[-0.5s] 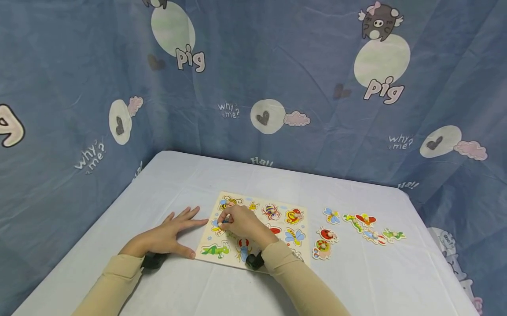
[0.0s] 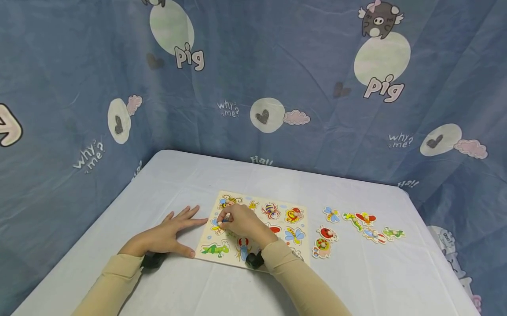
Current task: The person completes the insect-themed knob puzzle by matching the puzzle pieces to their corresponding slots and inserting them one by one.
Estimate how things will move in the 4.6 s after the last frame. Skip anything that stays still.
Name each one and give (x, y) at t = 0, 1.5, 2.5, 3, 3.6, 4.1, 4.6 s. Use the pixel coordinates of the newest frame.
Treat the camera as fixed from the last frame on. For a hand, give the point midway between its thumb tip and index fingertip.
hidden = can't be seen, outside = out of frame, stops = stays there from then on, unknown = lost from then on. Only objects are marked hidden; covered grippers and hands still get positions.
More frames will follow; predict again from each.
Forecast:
right hand: (212, 225) (232, 215) (282, 207) (310, 208) (335, 212) (343, 217) (346, 219)

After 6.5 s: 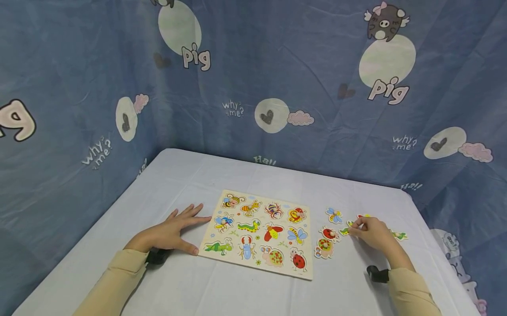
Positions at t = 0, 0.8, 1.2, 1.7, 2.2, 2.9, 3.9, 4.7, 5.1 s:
green caterpillar puzzle piece: (349, 229) (348, 229) (348, 228) (342, 220) (331, 216) (302, 215) (279, 217) (269, 219) (262, 221)
right hand: (343, 230) (341, 229) (342, 227) (336, 220) (325, 216) (298, 215) (275, 217) (265, 218) (258, 220)

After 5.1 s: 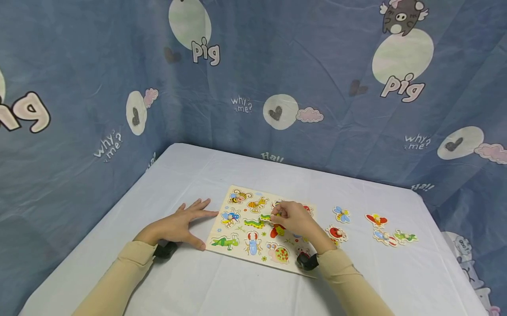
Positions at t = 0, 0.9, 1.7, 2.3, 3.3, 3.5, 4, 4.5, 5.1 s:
green caterpillar puzzle piece: (268, 219) (253, 223) stops
right hand: (264, 217) (250, 221) (248, 223) (247, 223) (290, 206) (306, 206) (344, 206) (365, 212) (368, 218)

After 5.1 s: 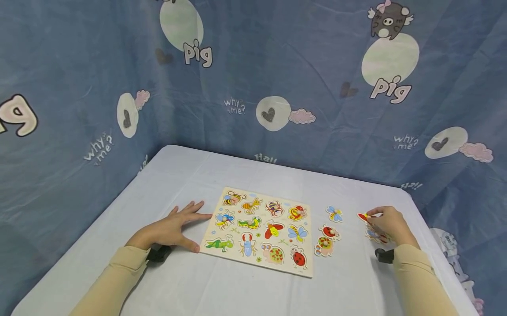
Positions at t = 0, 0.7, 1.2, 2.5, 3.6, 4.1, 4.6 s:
red-winged yellow insect puzzle piece: (367, 218) (364, 218) (360, 217) (357, 214) (336, 209) (330, 208) (319, 211)
right hand: (360, 217) (358, 218) (355, 217) (350, 212) (330, 206) (323, 206) (313, 208)

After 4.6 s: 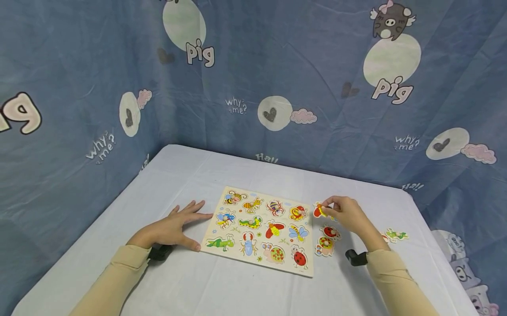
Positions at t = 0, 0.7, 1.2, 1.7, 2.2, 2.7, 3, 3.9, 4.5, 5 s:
red-winged yellow insect puzzle piece: (320, 211) (310, 214) (304, 217) (298, 218) (291, 223) (283, 227) (279, 228) (273, 229) stops
right hand: (314, 208) (303, 212) (297, 214) (291, 216) (285, 220) (277, 224) (272, 226) (266, 227) stops

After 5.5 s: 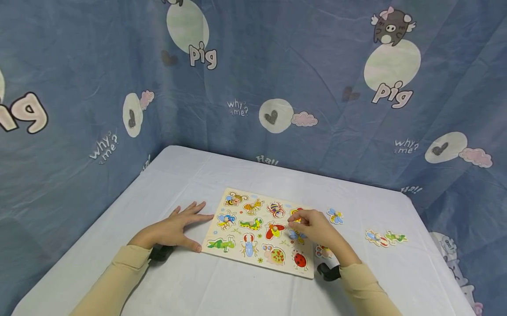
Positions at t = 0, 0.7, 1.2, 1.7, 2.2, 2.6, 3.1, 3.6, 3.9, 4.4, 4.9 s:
right hand: (281, 224) (307, 217) (321, 211) (328, 213) (328, 213) (327, 213) (327, 214) stops

